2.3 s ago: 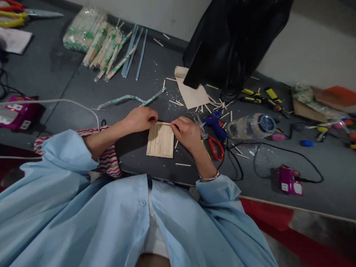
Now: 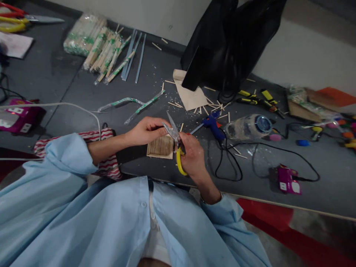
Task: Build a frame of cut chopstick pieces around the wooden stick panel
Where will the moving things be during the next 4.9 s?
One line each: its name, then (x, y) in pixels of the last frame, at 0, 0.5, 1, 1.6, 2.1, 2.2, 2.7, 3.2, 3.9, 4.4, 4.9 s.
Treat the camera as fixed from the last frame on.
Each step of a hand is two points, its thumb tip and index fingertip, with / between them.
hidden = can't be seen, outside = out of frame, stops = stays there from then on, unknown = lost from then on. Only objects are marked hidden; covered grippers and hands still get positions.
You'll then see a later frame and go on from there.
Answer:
scissors with red and yellow handles: (178, 142) (191, 138) (204, 151) (209, 150) stops
short cut chopstick piece: (169, 129) (169, 123) (167, 123) (165, 125) stops
left hand: (172, 131)/(172, 134) (169, 123)/(169, 126) (161, 122)/(167, 118) (153, 111)/(156, 111) (152, 122)/(156, 124) (152, 122)/(156, 124) (152, 122)/(156, 124) (152, 123)/(155, 124) (151, 123)/(155, 124) (154, 122)/(157, 122) (154, 123)/(156, 125)
right hand: (181, 147)/(173, 134) (189, 143)/(188, 135) (199, 151)/(195, 138) (173, 126)/(172, 129) (170, 127)/(170, 129) (170, 126)/(170, 129) (171, 125)/(169, 122) (171, 125)/(169, 126) (171, 125)/(169, 127) (172, 122)/(170, 120) (170, 125)/(167, 127)

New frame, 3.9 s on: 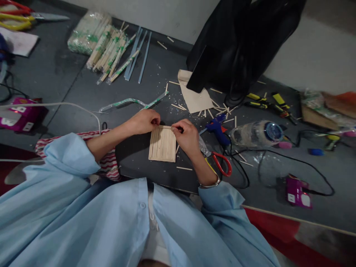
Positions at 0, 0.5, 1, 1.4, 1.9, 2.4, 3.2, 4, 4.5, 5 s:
wooden stick panel: (163, 145) (163, 145) (163, 145) (163, 145) (163, 145) (163, 145) (164, 141) (161, 153) (158, 161) (181, 129)
short cut chopstick piece: (165, 127) (166, 127) (165, 128) (165, 128) (165, 127) (166, 128) (166, 124) (170, 132) (171, 136) hidden
left hand: (153, 124)/(157, 126) (156, 124)/(159, 124) (156, 125)/(158, 127) (155, 125)/(158, 127) (157, 117)/(156, 119) (156, 126)/(158, 127) (156, 126)/(158, 120) (168, 137)/(171, 136) (167, 140)/(171, 139) (165, 118)/(164, 114)
right hand: (173, 127)/(171, 129) (175, 125)/(172, 123) (172, 127)/(169, 129) (172, 127)/(169, 130) (175, 126)/(172, 124) (173, 128)/(170, 127) (170, 128)/(173, 122) (179, 127)/(173, 128) (184, 125)/(180, 131) (218, 123)/(199, 118)

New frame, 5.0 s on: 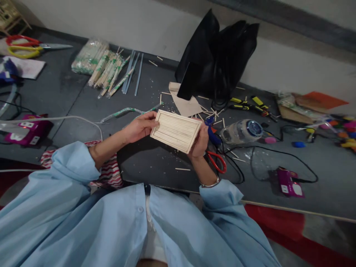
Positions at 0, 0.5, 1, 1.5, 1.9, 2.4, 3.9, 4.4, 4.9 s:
wooden stick panel: (175, 131) (173, 126) (169, 134) (167, 128) (176, 137) (172, 129) stops
left hand: (160, 124)/(159, 120) (159, 121)/(157, 121) (150, 107)/(171, 129) (158, 113)/(182, 125) (168, 121)/(189, 139) (159, 114)/(183, 130) (157, 112)/(183, 128) (159, 117)/(181, 130) (157, 114)/(183, 126)
right hand: (206, 124)/(190, 121) (192, 122)/(186, 121) (187, 121)/(181, 117) (181, 129)/(187, 114) (188, 126)/(184, 125) (180, 127)/(180, 124) (184, 130)/(184, 120) (179, 147)/(180, 156) (178, 134)/(179, 130)

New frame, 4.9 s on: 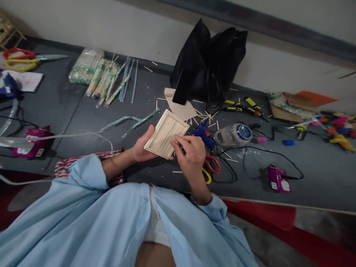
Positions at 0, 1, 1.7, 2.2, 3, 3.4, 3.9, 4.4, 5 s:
wooden stick panel: (166, 134) (166, 138) (165, 134) (167, 134) (168, 157) (156, 154) (150, 141) (150, 138) (157, 144)
left hand: (152, 122)/(177, 133) (155, 125)/(177, 135) (151, 121)/(176, 131) (154, 120)/(178, 133) (162, 142)/(156, 148) (153, 139)/(144, 145) (139, 127)/(135, 132) (141, 128)/(141, 127) (153, 129)/(149, 134)
right hand: (173, 141)/(173, 137) (178, 130)/(175, 131) (174, 142)/(174, 139) (188, 158)/(191, 164) (184, 143)/(181, 148) (172, 143)/(169, 149) (166, 141)/(169, 131) (140, 149)/(139, 147) (168, 130)/(167, 130)

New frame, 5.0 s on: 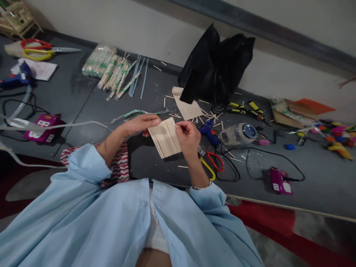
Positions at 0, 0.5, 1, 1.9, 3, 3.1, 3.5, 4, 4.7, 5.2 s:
wooden stick panel: (166, 138) (161, 142) (158, 146) (158, 133) (156, 124) (156, 123) (157, 122) (151, 134) stops
curved green and clear chopstick wrapper: (128, 114) (128, 114) (128, 114) (128, 114) (128, 114) (128, 114) (128, 114) (128, 114) (122, 104) (113, 116)
straight green and clear chopstick wrapper: (157, 113) (157, 113) (157, 113) (157, 113) (157, 113) (157, 113) (157, 113) (157, 113) (133, 102) (139, 110)
left hand: (164, 122)/(158, 129) (161, 127)/(156, 130) (161, 132)/(154, 135) (160, 123)/(159, 125) (151, 107)/(156, 113) (150, 105)/(155, 112) (154, 109)/(155, 114) (149, 126)/(144, 122) (120, 101)/(119, 97) (145, 120)/(145, 116)
right hand: (177, 125)/(175, 125) (193, 137)/(195, 148) (169, 126)/(172, 132) (176, 138)/(177, 148) (211, 138)/(210, 153) (222, 141)/(223, 156) (234, 147)/(229, 147) (252, 165)/(246, 176) (226, 160)/(228, 155) (160, 144)/(162, 135)

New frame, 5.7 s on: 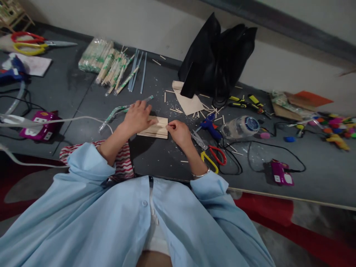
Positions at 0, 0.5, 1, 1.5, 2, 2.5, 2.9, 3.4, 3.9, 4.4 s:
wooden stick panel: (153, 127) (156, 127) (156, 134) stops
scissors with red and yellow handles: (206, 148) (206, 148) (206, 148) (206, 148) (206, 148) (206, 148) (206, 148) (206, 148) (208, 149) (190, 137)
cut chopstick piece: (176, 111) (176, 111) (176, 111) (176, 114) (170, 128) (169, 117) (168, 126) (167, 118) (164, 113) (168, 111)
left hand: (155, 120)/(151, 109) (162, 140)/(160, 115) (163, 141)/(160, 124) (161, 120)/(161, 119) (166, 130)/(164, 133) (164, 121)/(168, 121) (167, 128)/(166, 131) (169, 119)/(167, 122) (166, 115)/(164, 115) (167, 114)/(166, 116)

